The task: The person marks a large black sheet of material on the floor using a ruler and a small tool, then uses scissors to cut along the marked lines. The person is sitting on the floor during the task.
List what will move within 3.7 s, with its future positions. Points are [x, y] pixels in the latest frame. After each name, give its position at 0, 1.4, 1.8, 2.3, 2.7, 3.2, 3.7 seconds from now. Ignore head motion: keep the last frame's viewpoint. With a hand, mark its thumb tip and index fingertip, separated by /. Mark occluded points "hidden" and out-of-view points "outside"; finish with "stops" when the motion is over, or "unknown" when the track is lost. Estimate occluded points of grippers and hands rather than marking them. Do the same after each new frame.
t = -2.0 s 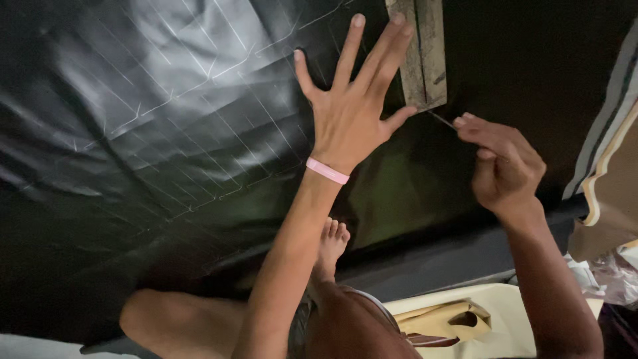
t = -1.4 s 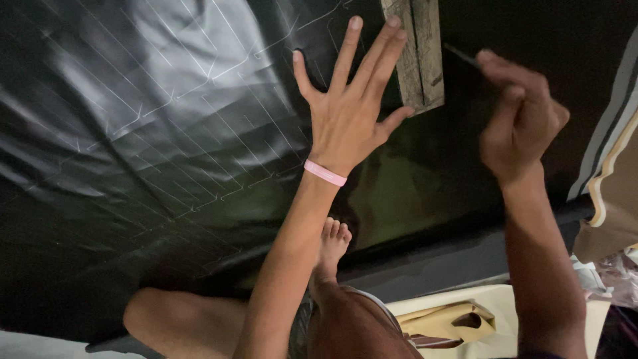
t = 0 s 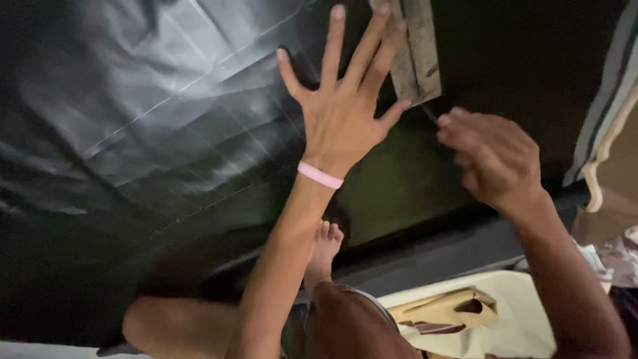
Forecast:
small rectangular slotted template: [414, 42] [447, 36] [454, 43] [444, 35] [497, 39] stops
thin metal marking tool: [434, 119] hidden [463, 106] [461, 58] [526, 92] [533, 92] hidden
left hand: [413, 100]/[400, 28] [436, 88]/[446, 21] [437, 85]/[448, 23] [430, 89]/[419, 8] [475, 70]/[466, 8] [480, 64]/[467, 5] [482, 62]/[474, 5]
right hand: [457, 141]/[448, 136] [501, 58]/[490, 42] [515, 118]/[500, 121] [469, 89]/[465, 77] [544, 117]/[535, 102] [560, 112]/[551, 98] [602, 32]/[575, 34]

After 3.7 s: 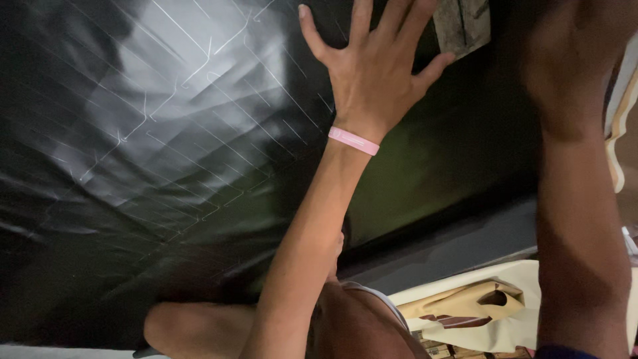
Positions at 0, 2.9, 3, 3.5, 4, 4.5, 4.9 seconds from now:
small rectangular slotted template: [462, 22] [511, 14] [516, 9] outside outside outside outside
thin metal marking tool: hidden [541, 67] [550, 54] [539, 52] [529, 51] outside [544, 64]
left hand: [450, 51]/outside [495, 23]/outside [497, 20]/outside [506, 19]/outside [505, 12]/outside [506, 12]/outside [502, 19]/outside
right hand: [574, 3]/[547, 9] [577, 88]/[565, 70] [592, 79]/[579, 58] outside [586, 70]/[561, 53] outside [568, 91]/[561, 73]

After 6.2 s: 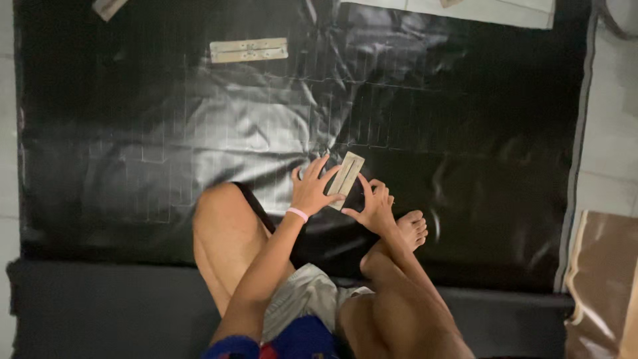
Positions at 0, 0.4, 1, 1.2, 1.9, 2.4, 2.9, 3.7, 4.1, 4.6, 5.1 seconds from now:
small rectangular slotted template: [345, 181] [348, 171] [348, 169] [348, 170] [349, 170] [349, 169] [347, 169] [370, 170] stops
thin metal marking tool: hidden hidden hidden hidden hidden hidden [366, 196] [387, 187] [384, 191] [380, 195] [376, 200]
left hand: [344, 199]/[338, 166] [334, 187]/[334, 154] [335, 188]/[337, 159] [335, 189]/[338, 159] [341, 197]/[348, 162] [340, 197]/[351, 158] [339, 199]/[347, 156] [361, 198]/[365, 152] [362, 199]/[365, 151] [362, 198]/[363, 151] [366, 200]/[368, 152]
right hand: [344, 211]/[361, 175] [350, 203]/[361, 169] [348, 202]/[358, 170] [349, 203]/[358, 170] [390, 161]/[387, 157] [367, 190]/[360, 182] [374, 198]/[364, 191] [397, 193]/[392, 185] [393, 170]/[388, 163] [384, 208]/[380, 199] [387, 207]/[379, 199]

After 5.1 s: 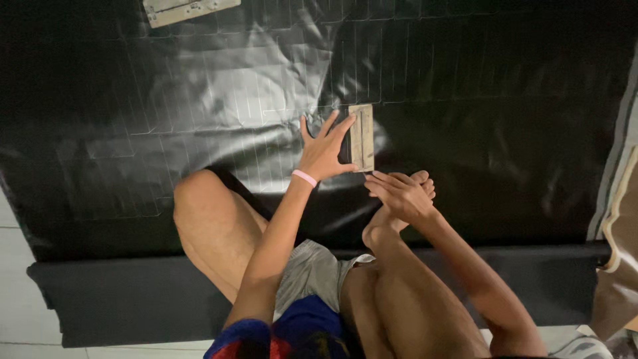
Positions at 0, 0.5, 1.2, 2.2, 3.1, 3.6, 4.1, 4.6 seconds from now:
small rectangular slotted template: [362, 138] [384, 134] [384, 134] [383, 133] [410, 132] stops
thin metal marking tool: [369, 174] [408, 162] [408, 106] [393, 123] [436, 154] [438, 137] [437, 108] [413, 165]
left hand: [360, 172]/[356, 116] [378, 168]/[376, 113] [377, 170]/[378, 121] [376, 169]/[374, 114] [401, 166]/[402, 112] [400, 166]/[401, 113] [403, 167]/[413, 118] [401, 164]/[416, 118]
right hand: [382, 179]/[372, 173] [421, 173]/[415, 162] [420, 119]/[415, 109] [405, 147]/[398, 138] [453, 164]/[445, 154] [452, 147]/[446, 137] [444, 124]/[441, 112] [425, 189]/[419, 173]

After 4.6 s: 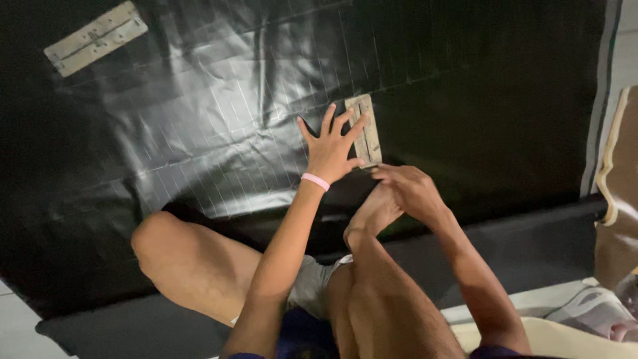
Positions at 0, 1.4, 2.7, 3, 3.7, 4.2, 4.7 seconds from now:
small rectangular slotted template: [364, 131] [364, 132] [390, 122] [390, 122] [390, 122] [388, 123] [417, 115]
thin metal marking tool: [374, 168] hidden [412, 127] [414, 112] [396, 162] [409, 152] [422, 142]
left hand: [363, 166]/[367, 117] [363, 167]/[354, 112] [390, 159]/[379, 107] [389, 159]/[384, 111] [389, 155]/[394, 114] [389, 156]/[380, 110] [413, 153]/[408, 103]
right hand: [391, 189]/[380, 175] [387, 145]/[378, 134] [427, 137]/[420, 126] [429, 124]/[421, 112] [420, 177]/[409, 162] [406, 155]/[402, 136] [436, 157]/[428, 143]

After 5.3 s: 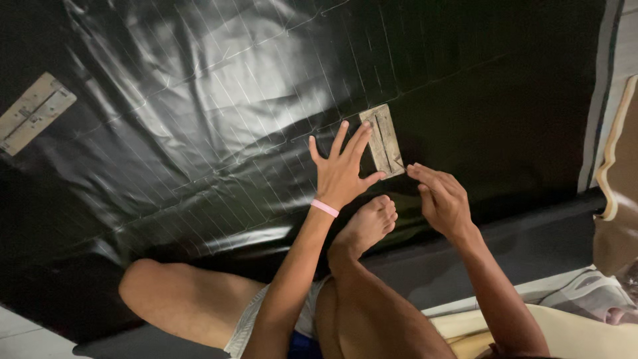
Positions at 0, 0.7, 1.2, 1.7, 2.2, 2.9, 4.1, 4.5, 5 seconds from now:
small rectangular slotted template: [383, 142] [382, 143] [383, 143] [382, 144] [412, 131] [409, 131] [409, 131] [411, 132] [438, 119]
thin metal marking tool: [405, 168] [405, 176] [405, 181] [416, 176] [428, 171] [435, 155] [448, 160] [453, 161] [459, 162]
left hand: [386, 176]/[366, 128] [384, 176]/[372, 131] [384, 177]/[364, 126] [385, 177]/[365, 129] [411, 167]/[399, 116] [410, 168]/[397, 118] [409, 166]/[396, 119] [410, 166]/[397, 119] [438, 157]/[425, 107]
right hand: [421, 181]/[412, 172] [408, 152]/[402, 138] [428, 194]/[414, 188] [404, 191]/[397, 179] [442, 185]/[434, 174] [451, 167]/[441, 158] [464, 175]/[452, 168] [435, 181]/[427, 169] [474, 178]/[466, 169]

